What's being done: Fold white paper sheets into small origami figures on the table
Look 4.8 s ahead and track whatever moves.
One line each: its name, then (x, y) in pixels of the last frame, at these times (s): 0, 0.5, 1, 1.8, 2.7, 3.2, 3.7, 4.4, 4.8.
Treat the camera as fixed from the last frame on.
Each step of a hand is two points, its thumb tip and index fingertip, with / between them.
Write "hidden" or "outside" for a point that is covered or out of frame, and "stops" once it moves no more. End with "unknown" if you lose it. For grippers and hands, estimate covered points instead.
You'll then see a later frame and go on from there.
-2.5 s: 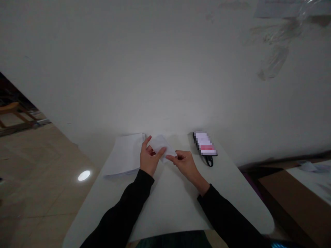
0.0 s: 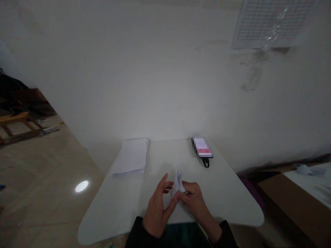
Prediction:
folded white paper sheet: (178, 185) (170, 186) (169, 198) (169, 196) stops
left hand: (175, 196)/(167, 175) (160, 196)/(165, 190) (156, 209)/(162, 207) (166, 215)/(167, 217) (160, 220)/(166, 216) (165, 222)/(169, 210) (165, 220)/(170, 208) (162, 219)/(169, 208) (165, 215)/(170, 207)
right hand: (174, 192)/(177, 200) (175, 196)/(179, 183) (187, 218)/(172, 207) (183, 202)/(183, 206) (182, 200)/(185, 207) (181, 198)/(184, 206) (179, 196)/(183, 205) stops

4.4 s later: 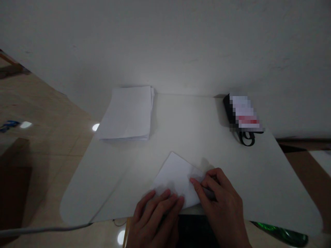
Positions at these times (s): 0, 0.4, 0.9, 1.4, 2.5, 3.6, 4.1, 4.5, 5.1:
folded white paper sheet: (179, 181) (179, 180) (181, 176) (182, 176) (184, 177) (181, 178) (175, 188) (174, 186) (176, 184)
left hand: (172, 213)/(184, 202) (177, 212)/(185, 201) (178, 207)/(186, 197) (182, 205)/(185, 199) (182, 207)/(187, 199) (172, 209)/(186, 196) (148, 212)/(169, 209) (160, 198)/(161, 201) (168, 185)/(164, 186)
right hand: (196, 181)/(200, 191) (196, 180)/(200, 190) (194, 173)/(201, 185) (202, 184)/(201, 183) (219, 190)/(215, 180) (202, 197)/(188, 184) (203, 205)/(184, 200) (201, 205)/(182, 204) (199, 203)/(182, 202)

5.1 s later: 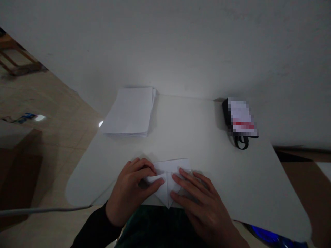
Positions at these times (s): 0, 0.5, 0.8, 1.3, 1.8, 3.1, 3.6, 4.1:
folded white paper sheet: (168, 179) (166, 179) (165, 179) (166, 178) (165, 176) (162, 170) stops
left hand: (161, 179)/(157, 180) (158, 178)/(155, 178) (160, 179)/(156, 178) (160, 175)/(157, 174) (161, 170)/(157, 171) (147, 213)/(163, 202) (141, 208)/(157, 195) (146, 210)/(162, 195)
right hand: (187, 198)/(171, 195) (186, 200)/(171, 195) (182, 203)/(166, 194) (178, 204)/(165, 194) (179, 196)/(164, 188) (175, 192)/(160, 183) (177, 191)/(160, 180) (180, 193)/(159, 181)

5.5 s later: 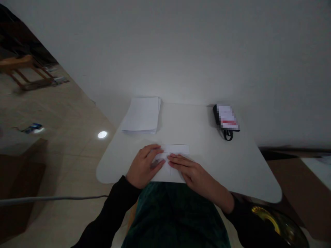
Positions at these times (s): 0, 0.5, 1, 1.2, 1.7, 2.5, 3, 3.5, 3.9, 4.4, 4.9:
folded white paper sheet: (168, 158) (169, 160) (166, 160) (172, 159) (173, 153) (172, 156) (172, 156) (172, 153) (174, 152) (172, 151) (173, 156)
left hand: (162, 160)/(163, 151) (171, 168)/(168, 158) (162, 164)/(161, 160) (170, 161)/(169, 150) (169, 156)/(169, 143) (169, 157)/(170, 145) (170, 160)/(173, 153) (171, 162)/(175, 151) (173, 165)/(177, 153) (173, 164)/(176, 153) (172, 166)/(172, 153)
right hand: (183, 170)/(167, 164) (182, 168)/(170, 165) (176, 168)/(172, 168) (174, 165)/(174, 167) (174, 157)/(180, 138) (173, 159)/(178, 151) (176, 157)/(172, 153) (174, 161)/(171, 155) (173, 162)/(170, 157) (175, 162)/(169, 156) (184, 162)/(182, 153)

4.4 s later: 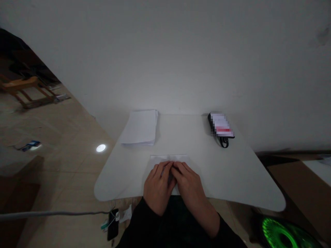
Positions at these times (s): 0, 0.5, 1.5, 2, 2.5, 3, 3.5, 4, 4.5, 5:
folded white paper sheet: (171, 163) (172, 167) (173, 171) (170, 173) (170, 168) (167, 172) (171, 184) (172, 194) (169, 169) (171, 182)
left hand: (172, 176)/(175, 164) (172, 177)/(170, 164) (169, 192)/(174, 172) (153, 195)/(159, 172) (153, 198)/(158, 173) (154, 199)/(158, 173) (161, 201)/(163, 173) (164, 196)/(168, 185) (163, 168)/(161, 157) (164, 199)/(166, 181)
right hand: (174, 174)/(169, 168) (183, 173)/(181, 164) (185, 180)/(182, 169) (183, 181)/(179, 168) (163, 184)/(159, 169) (176, 179)/(175, 168) (189, 196)/(180, 185) (191, 200)/(184, 193) (183, 176)/(183, 172) (180, 197)/(177, 178)

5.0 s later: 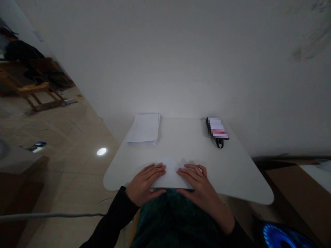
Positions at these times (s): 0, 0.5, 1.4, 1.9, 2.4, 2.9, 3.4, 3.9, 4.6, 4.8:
folded white paper sheet: (171, 176) (170, 171) (173, 169) (173, 169) (170, 169) (170, 170) (174, 172) stops
left hand: (164, 190)/(167, 174) (160, 177)/(161, 178) (166, 173)/(165, 162) (168, 172)/(168, 163) (164, 172)/(169, 166) (149, 174)/(157, 176) (168, 177)/(165, 168) (166, 178)/(164, 164) (170, 185)/(168, 166) (169, 181)/(169, 156)
right hand: (179, 189)/(177, 172) (182, 174)/(180, 172) (183, 171)/(181, 162) (183, 174)/(177, 169) (177, 179)/(169, 176) (190, 178)/(182, 174) (185, 177)/(185, 178) (182, 175)/(181, 168) (180, 175)/(180, 167) (180, 172)/(180, 166)

